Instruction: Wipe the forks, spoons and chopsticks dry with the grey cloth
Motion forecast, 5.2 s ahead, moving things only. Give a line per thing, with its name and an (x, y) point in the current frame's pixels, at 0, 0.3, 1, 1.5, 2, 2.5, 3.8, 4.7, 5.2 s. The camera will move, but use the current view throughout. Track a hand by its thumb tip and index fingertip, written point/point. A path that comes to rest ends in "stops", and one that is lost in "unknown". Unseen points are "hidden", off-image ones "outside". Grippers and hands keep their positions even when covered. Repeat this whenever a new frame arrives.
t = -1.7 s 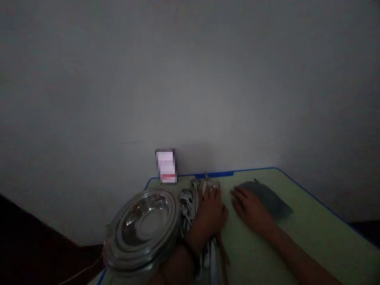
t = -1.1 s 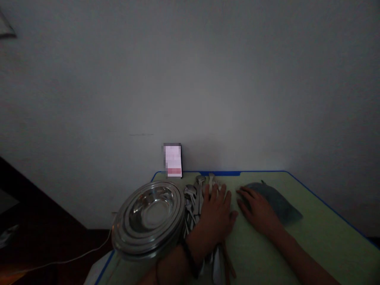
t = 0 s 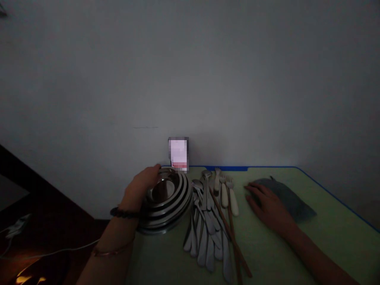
grey cloth: (287, 199) (287, 199) (287, 199) (288, 197) (262, 187) (259, 180) (246, 178) (249, 181) (251, 191)
white-handled fork: (233, 198) (233, 198) (233, 198) (233, 198) (248, 197) (249, 178) (257, 187) (253, 181) (263, 189)
left hand: (159, 176)/(162, 171) (166, 174)/(167, 169) (240, 209)/(235, 191) (244, 213)/(241, 202) (241, 213)/(238, 207) (231, 196)/(231, 191) (238, 199)/(241, 198) (237, 199)/(242, 192) (243, 208)/(249, 208)
right hand: (248, 197)/(245, 187) (249, 196)/(245, 186) (251, 195)/(246, 186) (256, 192)/(258, 179) (271, 180)/(267, 182) (271, 171)/(267, 173) (260, 172)/(258, 168) (261, 170)/(253, 167) (249, 178)/(244, 177)

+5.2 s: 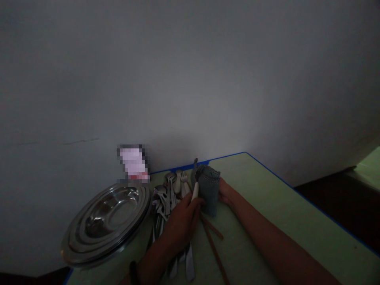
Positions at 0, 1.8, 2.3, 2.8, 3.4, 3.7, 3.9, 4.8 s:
white-handled fork: (196, 187) (201, 184) (201, 189) (202, 188) (203, 193) (201, 190) (202, 189) (200, 191)
left hand: (198, 206)/(205, 204) (200, 207)/(208, 201) (200, 209)/(206, 208) stops
right hand: (203, 175)/(199, 176) (210, 169)/(200, 173) (203, 174)/(201, 177) (204, 173)/(200, 176) (203, 175)/(201, 176) (204, 173)/(202, 177) (207, 170)/(200, 173) (200, 178)/(199, 176)

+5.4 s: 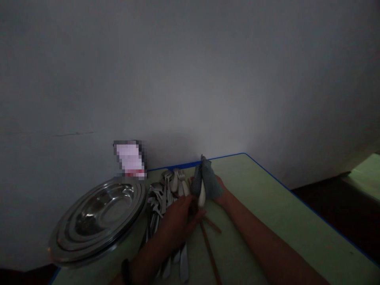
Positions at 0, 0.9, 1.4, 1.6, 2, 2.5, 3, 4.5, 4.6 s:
grey cloth: (207, 179) (202, 179) (200, 179) (199, 178) (201, 179) (204, 175) (200, 171) (204, 175) (204, 175)
white-handled fork: (202, 191) (195, 188) (197, 196) (196, 197) (192, 192) (194, 193) (190, 186) (196, 185) (197, 185)
left hand: (201, 210)/(198, 208) (196, 207)/(194, 214) (197, 214)/(196, 217) (196, 214)/(196, 219) (190, 201)/(190, 212) (197, 203)/(197, 212) (192, 198)/(194, 207) (195, 205)/(199, 193) (196, 205)/(199, 193)

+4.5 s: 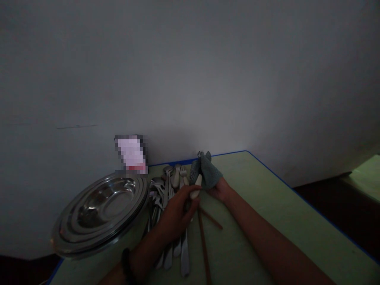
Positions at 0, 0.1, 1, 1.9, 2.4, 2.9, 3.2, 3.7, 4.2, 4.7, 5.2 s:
grey cloth: (206, 171) (207, 171) hidden (201, 173) (207, 170) (201, 174) (201, 173) (199, 173) (198, 174) (198, 182) (194, 193)
white-handled fork: (198, 181) (199, 181) (195, 182) (202, 190) (199, 181) (202, 188) (198, 181) (203, 185) (195, 184) (187, 184) (178, 183)
left hand: (197, 200)/(201, 189) (198, 201)/(201, 189) (189, 196)/(192, 186) (201, 208)/(199, 200) (195, 198)/(200, 189) (203, 212)/(209, 209) (198, 201)/(203, 197) (196, 197)/(193, 199) (188, 192)/(189, 190) (182, 188)/(183, 183) (178, 182)/(179, 180)

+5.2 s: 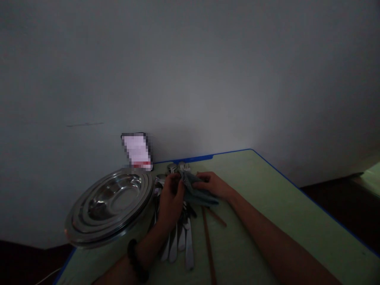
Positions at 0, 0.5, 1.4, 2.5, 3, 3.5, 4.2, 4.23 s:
grey cloth: (198, 190) (207, 190) (221, 192) (202, 174) (199, 176) (205, 181) (206, 176) (205, 174)
white-handled fork: (182, 180) (185, 179) (195, 177) (179, 165) (179, 166) (178, 163) (176, 158) (174, 157)
left hand: (182, 179)/(183, 176) (182, 181)/(182, 175) (195, 175)/(197, 188) (178, 164)/(176, 180) (176, 165)/(174, 181) (182, 163)/(177, 180) (173, 149)/(171, 168) (171, 148)/(170, 166)
right hand: (192, 186)/(192, 186) (207, 188)/(202, 187) (211, 182)/(201, 180) (194, 169)/(196, 172) (190, 169)/(194, 175) (198, 174)/(199, 175) (193, 169)/(193, 169) (192, 168)/(192, 168)

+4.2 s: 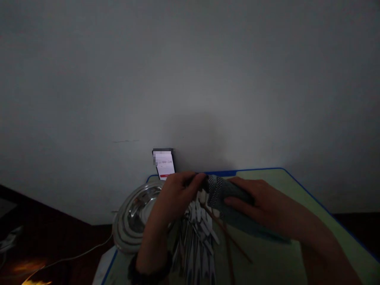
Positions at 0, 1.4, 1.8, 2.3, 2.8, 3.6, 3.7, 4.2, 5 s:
grey cloth: (240, 209) (262, 214) (264, 216) (277, 214) (265, 219) (263, 217) (263, 217) (270, 212) (260, 213)
white-handled fork: (207, 184) (226, 184) (225, 191) (227, 190) (229, 194) (226, 194) (226, 194) (225, 188) (223, 190)
left hand: (205, 175)/(202, 192) (221, 192)/(222, 182) (221, 201)/(224, 180) (214, 196)/(214, 179) (229, 208)/(234, 190) (228, 206)/(230, 189) (228, 206)/(229, 189) (217, 194)/(215, 180) (220, 199)/(221, 184)
right hand: (226, 201)/(224, 196) (245, 205)/(246, 204) (245, 204)/(244, 205) (260, 205)/(254, 202) (246, 207)/(241, 209) (243, 205)/(241, 208) (244, 204)/(239, 207) (252, 202)/(250, 204) (244, 202)/(240, 204)

